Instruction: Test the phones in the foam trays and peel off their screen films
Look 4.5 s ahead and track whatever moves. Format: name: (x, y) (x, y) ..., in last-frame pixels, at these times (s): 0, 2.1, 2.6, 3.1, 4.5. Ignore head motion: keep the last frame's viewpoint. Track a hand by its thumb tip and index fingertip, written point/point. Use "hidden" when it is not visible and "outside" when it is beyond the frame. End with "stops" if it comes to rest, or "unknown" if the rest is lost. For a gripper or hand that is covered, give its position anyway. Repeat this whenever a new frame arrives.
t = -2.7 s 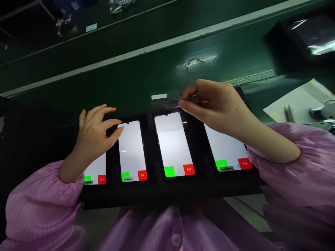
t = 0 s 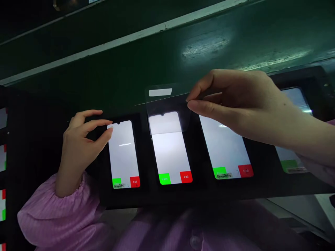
clear plastic sheet: hidden hidden (89, 190) (91, 145) hidden
clear screen film with barcode label: (163, 112) hidden (170, 150) stops

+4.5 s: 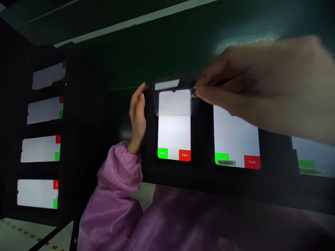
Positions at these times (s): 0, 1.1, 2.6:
left hand: (137, 92)/(145, 84) (211, 163)/(220, 137) (223, 162)/(233, 138)

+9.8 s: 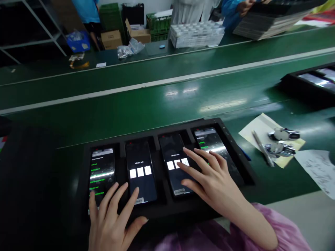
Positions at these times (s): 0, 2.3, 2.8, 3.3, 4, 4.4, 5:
left hand: (139, 210)/(138, 190) (91, 218)/(88, 200) (140, 218)/(132, 194) (190, 214)/(177, 188) (159, 214)/(158, 199) (141, 206)/(143, 193) (96, 208)/(96, 196)

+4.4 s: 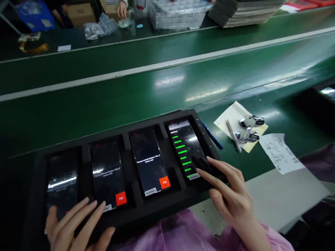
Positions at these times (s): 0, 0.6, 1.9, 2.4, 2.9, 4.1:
left hand: (105, 213)/(102, 202) (54, 224)/(48, 213) (112, 206)/(105, 179) (111, 203)/(105, 180) (110, 202)/(105, 180) (45, 249)/(44, 225)
right hand: (209, 183)/(197, 169) (187, 174)/(175, 164) unknown

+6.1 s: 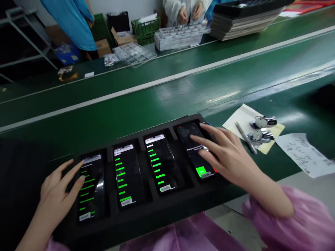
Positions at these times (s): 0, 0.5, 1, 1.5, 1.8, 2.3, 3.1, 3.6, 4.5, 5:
black foam tray with four phones: (146, 171) (146, 171) (146, 171) (146, 171) (146, 171) (146, 171) (146, 171) (132, 124) (137, 108) (137, 108)
left hand: (80, 178)/(82, 165) (120, 162)/(123, 153) (82, 183)/(81, 171) (84, 183)/(86, 171) (100, 177)/(101, 165) (115, 173)/(119, 161) unknown
right hand: (200, 151)/(192, 138) (154, 155)/(152, 143) (190, 147)/(185, 139) unknown

